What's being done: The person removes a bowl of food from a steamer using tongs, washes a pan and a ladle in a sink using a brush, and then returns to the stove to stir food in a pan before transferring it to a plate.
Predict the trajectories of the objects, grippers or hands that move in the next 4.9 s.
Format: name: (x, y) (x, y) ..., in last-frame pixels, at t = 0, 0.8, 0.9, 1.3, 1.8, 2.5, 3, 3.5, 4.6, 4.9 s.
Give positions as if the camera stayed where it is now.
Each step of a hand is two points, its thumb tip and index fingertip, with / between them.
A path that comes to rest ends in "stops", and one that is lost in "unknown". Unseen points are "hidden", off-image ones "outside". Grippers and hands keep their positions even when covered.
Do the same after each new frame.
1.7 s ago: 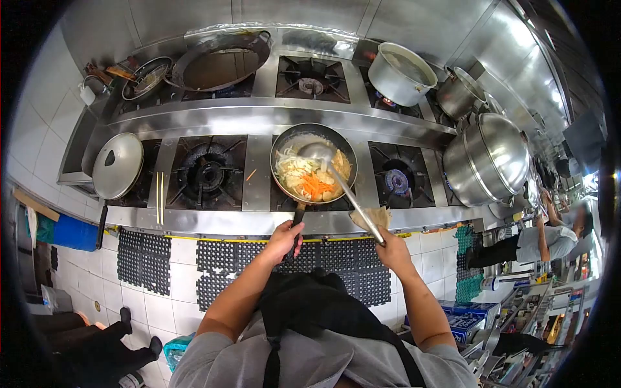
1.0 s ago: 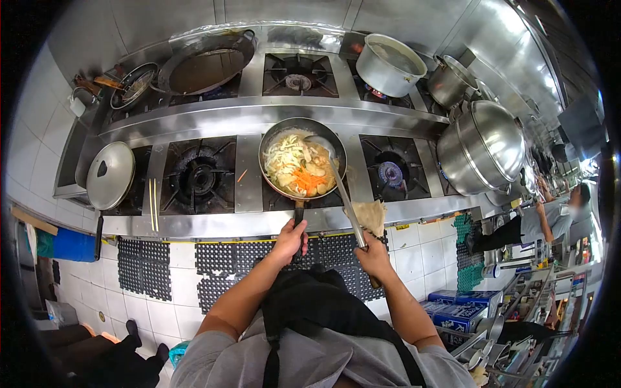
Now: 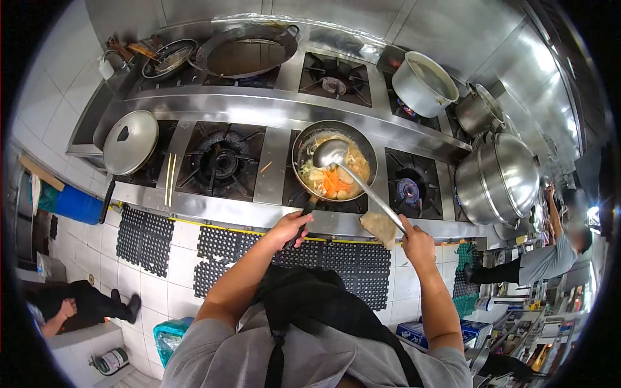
red frying pan with black handle: (334, 161) (334, 160) (333, 160) (334, 161) (337, 160) (335, 158) (341, 155) (333, 165) (334, 173) (334, 173)
long steel ladle with wooden grip: (370, 192) (379, 188) (386, 190) (381, 209) (379, 204) (368, 190) (372, 195) (380, 168) (374, 206) (376, 200)
left hand: (310, 216)/(312, 222) (316, 217)/(315, 223) (321, 219)/(320, 225) (333, 226)/(327, 232) (327, 222)/(321, 227) (326, 222)/(322, 225) (338, 219)/(333, 221) (348, 237)/(343, 239) (359, 235)/(354, 237) (356, 234)/(350, 235)
right hand: (407, 237)/(403, 214) (405, 246)/(404, 227) (395, 250)/(398, 231) (382, 269)/(385, 253) (378, 254)/(384, 243) (379, 238)/(384, 225) (406, 242)/(405, 225) (416, 202)/(412, 190) (427, 230)/(419, 217) (430, 223)/(421, 211)

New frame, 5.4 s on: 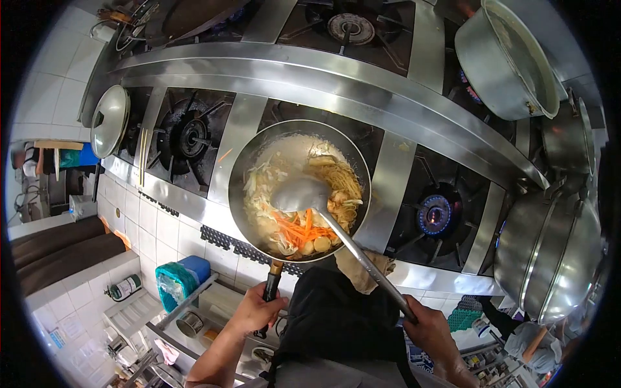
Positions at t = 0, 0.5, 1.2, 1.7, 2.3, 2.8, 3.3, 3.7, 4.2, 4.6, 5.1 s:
red frying pan with black handle: (300, 191) (300, 191) (160, 308) (170, 381) outside outside outside outside outside outside outside
long steel ladle with wooden grip: (354, 250) (358, 248) (186, 292) (146, 345) outside outside (176, 382) (181, 378) (183, 386) outside (170, 387)
stir-fried noodles and vegetables: (303, 204) (306, 199) (181, 276) (179, 365) outside outside outside stops
left hand: (286, 301)/(276, 300) (287, 298)/(277, 297) (212, 364)/(207, 365) outside outside outside outside outside outside outside outside
right hand: (405, 322)/(406, 298) (408, 319)/(410, 296) (266, 353)/(255, 342) (148, 335)/(144, 332) (181, 383)/(180, 380) (174, 383)/(175, 381) (171, 376)/(173, 375) (174, 369)/(173, 368) (170, 373)/(168, 375) (164, 375)/(163, 378) (160, 374)/(162, 374)

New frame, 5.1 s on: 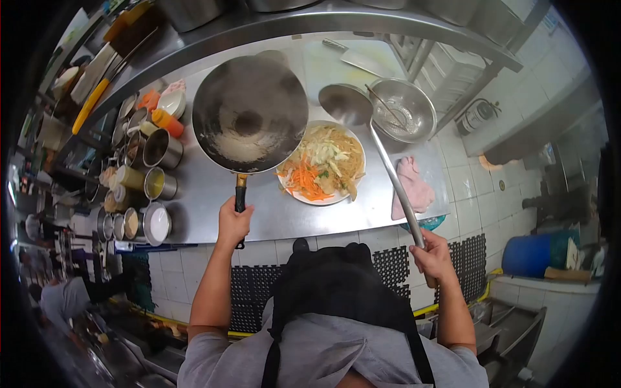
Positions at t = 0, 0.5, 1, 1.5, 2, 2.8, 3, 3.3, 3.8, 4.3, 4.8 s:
red frying pan with black handle: (250, 114) (275, 101) (236, 133) (194, 174) (188, 187) (198, 188) (197, 188) (197, 189) (194, 192) (191, 195) (199, 182)
long steel ladle with wooden grip: (394, 178) (382, 148) (397, 185) (224, 234) (227, 241) (246, 237) (245, 238) (244, 241) (242, 243) (240, 244) (245, 239)
left hand: (252, 207)/(245, 211) (262, 203)/(252, 206) (267, 218)/(261, 224) (221, 250)/(214, 254) (207, 263)/(201, 264) (222, 267)/(216, 268) unknown
right hand: (412, 249)/(410, 234) (435, 193)/(431, 173) (415, 249)/(407, 233) (246, 265)/(237, 263) (344, 198)/(357, 186) (356, 181)/(365, 175) (357, 200)/(365, 196) (358, 169)/(365, 170) (347, 167)/(365, 164) (336, 150)/(340, 139) (344, 244)/(342, 237)

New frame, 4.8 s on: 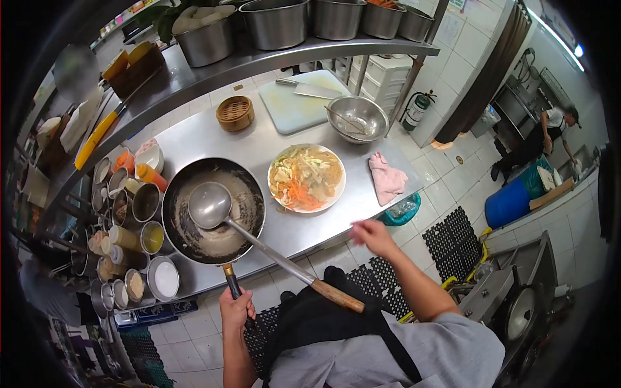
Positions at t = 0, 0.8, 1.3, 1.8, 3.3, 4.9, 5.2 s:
red frying pan with black handle: (213, 210) (458, 262) (508, 254) (524, 221) (562, 250) hidden hidden
long steel ladle with wooden grip: (270, 252) (449, 306) (495, 297) (517, 246) (554, 250) hidden hidden
left hand: (251, 291)/(244, 293) (409, 314)/(403, 312) (470, 297)/(466, 293) (498, 247)/(497, 243) (552, 247)/(550, 245) (559, 275)/(561, 277) (540, 265)/(538, 274)
right hand: (356, 227)/(351, 224) (429, 349)/(427, 340) (479, 325)/(475, 319) (507, 266)/(504, 263) (553, 240)/(553, 249) (471, 169)/(468, 174) (467, 182)/(464, 185)

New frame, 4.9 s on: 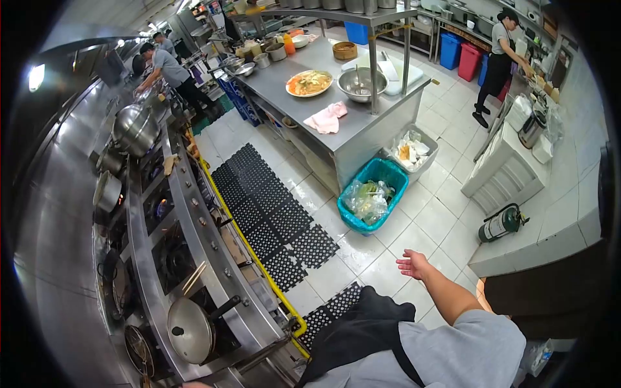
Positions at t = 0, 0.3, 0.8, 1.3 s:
left hand: (179, 378)/(173, 381) (192, 279)/(184, 276) (218, 155)/(221, 156) (269, 113)/(273, 116)
right hand: (403, 247)/(400, 252) (377, 236)/(375, 239) (341, 184)/(344, 184) (321, 102)/(332, 95)

